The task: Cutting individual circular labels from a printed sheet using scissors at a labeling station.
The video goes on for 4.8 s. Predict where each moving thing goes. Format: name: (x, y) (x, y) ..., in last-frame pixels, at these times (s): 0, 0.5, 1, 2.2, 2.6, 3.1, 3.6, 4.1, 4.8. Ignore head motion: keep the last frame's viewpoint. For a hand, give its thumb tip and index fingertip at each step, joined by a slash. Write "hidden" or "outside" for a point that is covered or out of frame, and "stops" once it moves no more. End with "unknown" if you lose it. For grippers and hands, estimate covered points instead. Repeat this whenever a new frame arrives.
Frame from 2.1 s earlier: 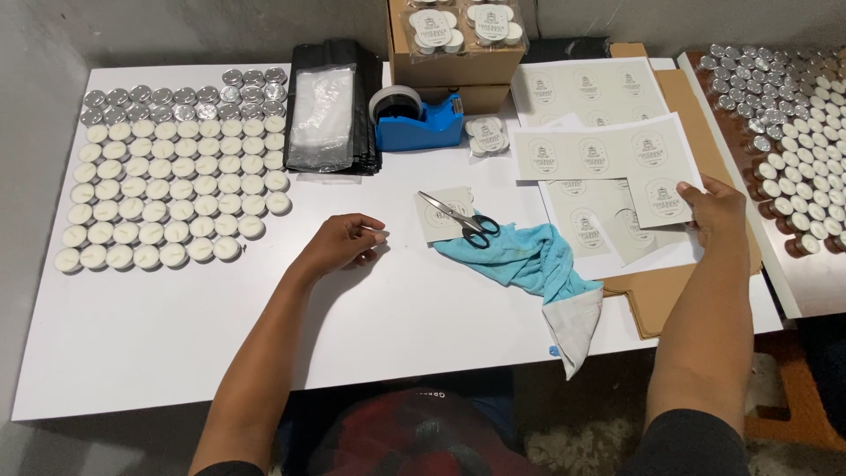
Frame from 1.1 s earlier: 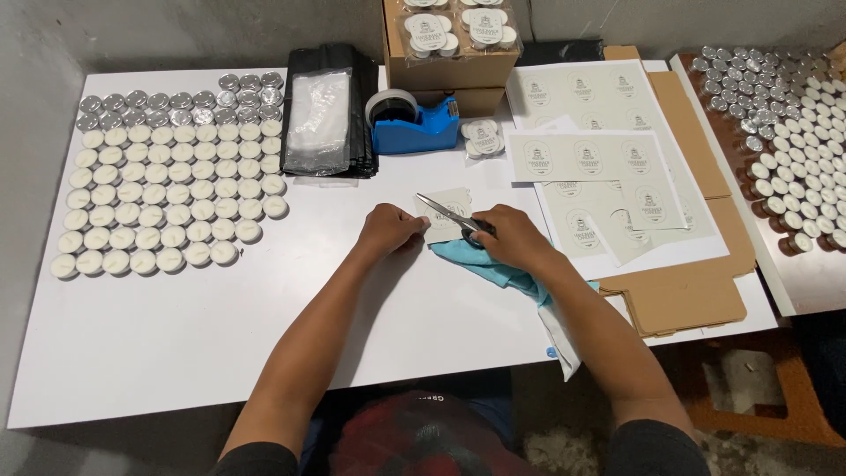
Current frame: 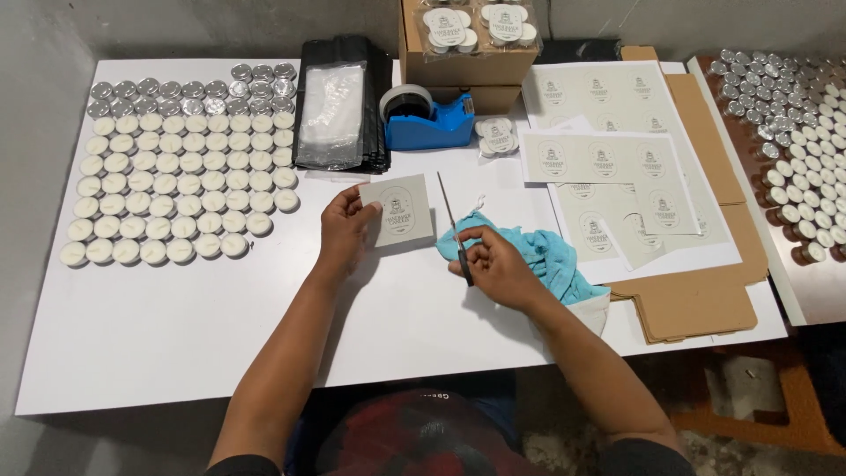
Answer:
black-handled scissors: (457, 241) (443, 248) (441, 265) (445, 260) (444, 259) (442, 258) (445, 258) (456, 258) (454, 257)
square paper piece with one label: (398, 210) (386, 203) (393, 192) (419, 202) (418, 202) (417, 201) (422, 203) (434, 216) (433, 215)
left hand: (376, 210)/(369, 190) (356, 195)/(347, 171) (391, 204)/(373, 171) (417, 220)/(399, 179) (417, 220)/(399, 178) (416, 220)/(398, 177) (420, 222)/(403, 179) (431, 235)/(418, 190) (431, 235)/(418, 188)
right hand: (452, 267)/(458, 241) (430, 277)/(432, 242) (434, 283)/(431, 270) (434, 280)/(436, 257) (433, 281)/(436, 256) (430, 283)/(436, 256) (431, 285)/(438, 255) (443, 278)/(456, 248) (441, 279)/(457, 255)

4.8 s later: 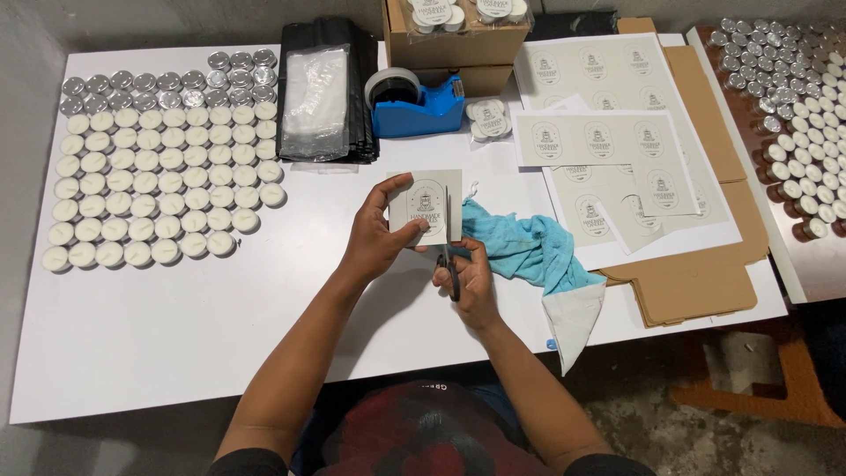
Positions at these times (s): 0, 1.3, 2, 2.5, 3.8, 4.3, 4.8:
square paper piece with one label: (424, 206) (423, 205) (422, 204) (422, 205) (426, 223) stops
left hand: (424, 226)/(409, 177) (423, 225)/(406, 179) (422, 225)/(405, 179) (422, 226)/(405, 180) (425, 241)/(413, 194) (423, 249)/(414, 198) (427, 248)/(418, 198)
right hand: (436, 271)/(452, 245) (432, 271)/(456, 259) (431, 271)/(458, 264) (431, 270)/(459, 266) (437, 268)/(466, 258) stops

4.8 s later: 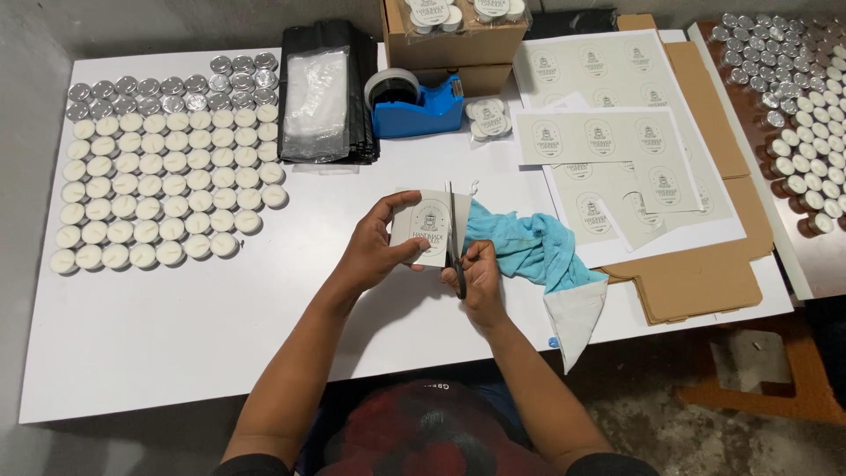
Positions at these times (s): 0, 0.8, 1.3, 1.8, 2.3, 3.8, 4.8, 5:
black-handled scissors: (455, 243) (451, 248) (449, 249) (450, 247) (453, 247) (441, 257) (449, 251) (451, 251)
square paper piece with one label: (427, 227) (420, 231) (415, 230) (415, 222) (417, 224) (392, 205) (417, 230) (420, 230)
left hand: (427, 247)/(418, 196) (417, 249)/(413, 199) (409, 249)/(408, 199) (406, 225)/(383, 201) (424, 235)/(407, 223) (392, 218)/(379, 212) (419, 242)/(396, 215) (420, 243)/(397, 216)
right hand: (444, 269)/(469, 257) (443, 274)/(470, 256) (441, 277)/(469, 259) (439, 274)/(467, 260) (444, 276)/(468, 244) (446, 281)/(438, 242) stops

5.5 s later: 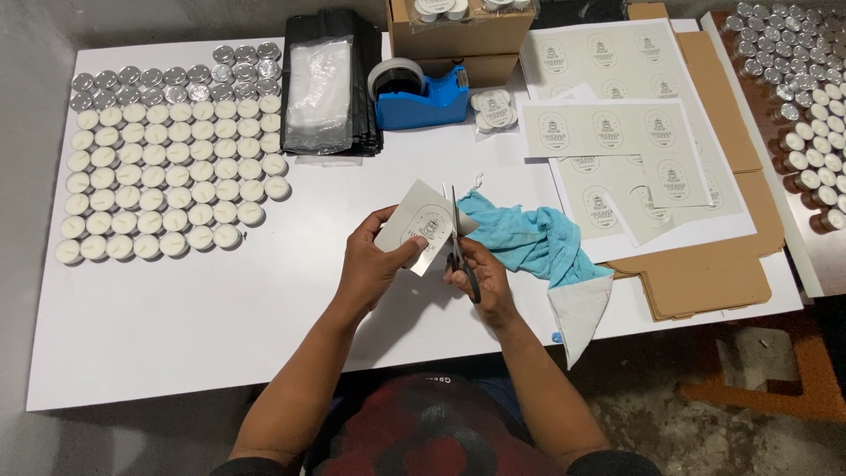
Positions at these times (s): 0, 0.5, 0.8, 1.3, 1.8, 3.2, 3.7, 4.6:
square paper piece with one label: (424, 226) (423, 225) (423, 225) (419, 226) (415, 226) (406, 229) (401, 209) (411, 219)
left hand: (428, 240)/(407, 213) (427, 240)/(408, 209) (426, 241)/(407, 206) (421, 241)/(404, 203) (415, 246)/(399, 204) (401, 248)/(396, 199) (394, 218)/(395, 215) (421, 232)/(416, 235)

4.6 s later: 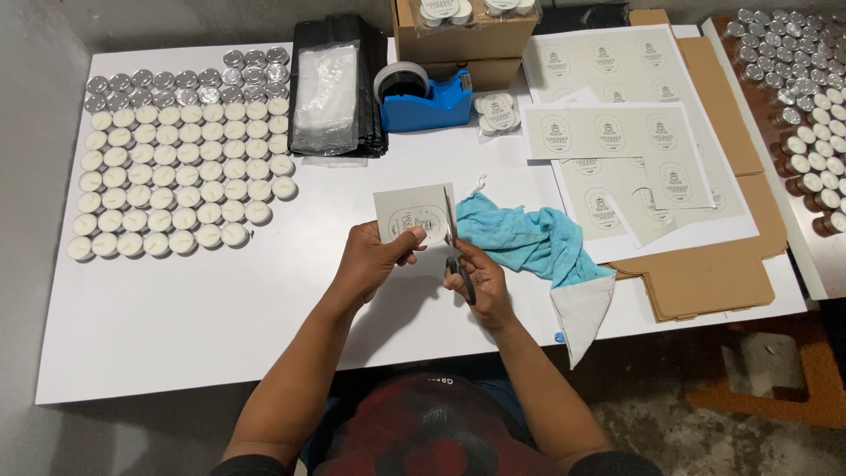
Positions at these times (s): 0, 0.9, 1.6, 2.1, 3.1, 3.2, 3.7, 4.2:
left hand: (425, 230)/(420, 234) (420, 231)/(415, 235) (412, 237)/(408, 236) (409, 238)/(407, 237) (419, 227)/(419, 237) (423, 229)/(422, 237) (417, 230)/(416, 238) (409, 235)/(408, 238)

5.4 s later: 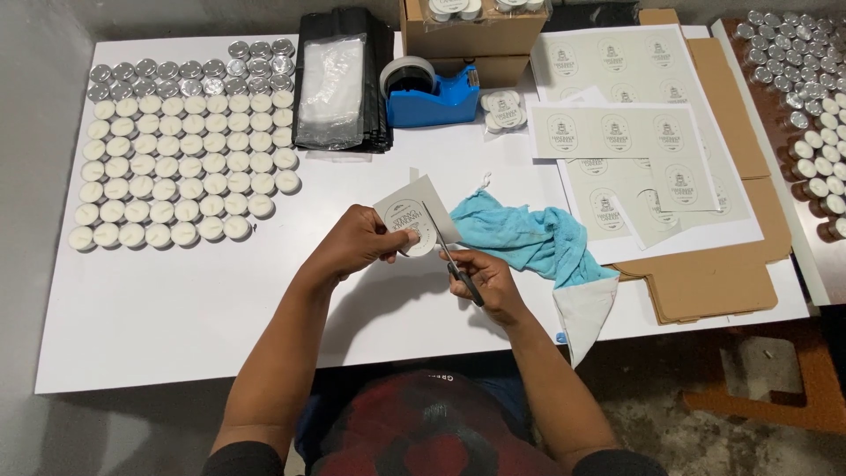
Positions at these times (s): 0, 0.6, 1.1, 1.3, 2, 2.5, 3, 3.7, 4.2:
left hand: (410, 239)/(412, 238) (413, 213)/(412, 226) (410, 211)/(410, 225) (409, 211)/(409, 225) (409, 212)/(408, 226) (410, 211)/(410, 223) (419, 216)/(417, 228) stops
right hand: (447, 286)/(443, 255) (441, 276)/(440, 250) (437, 278)/(438, 250) (438, 277)/(439, 250) (435, 277)/(438, 251) (434, 277)/(438, 251) (437, 272)/(443, 247) stops

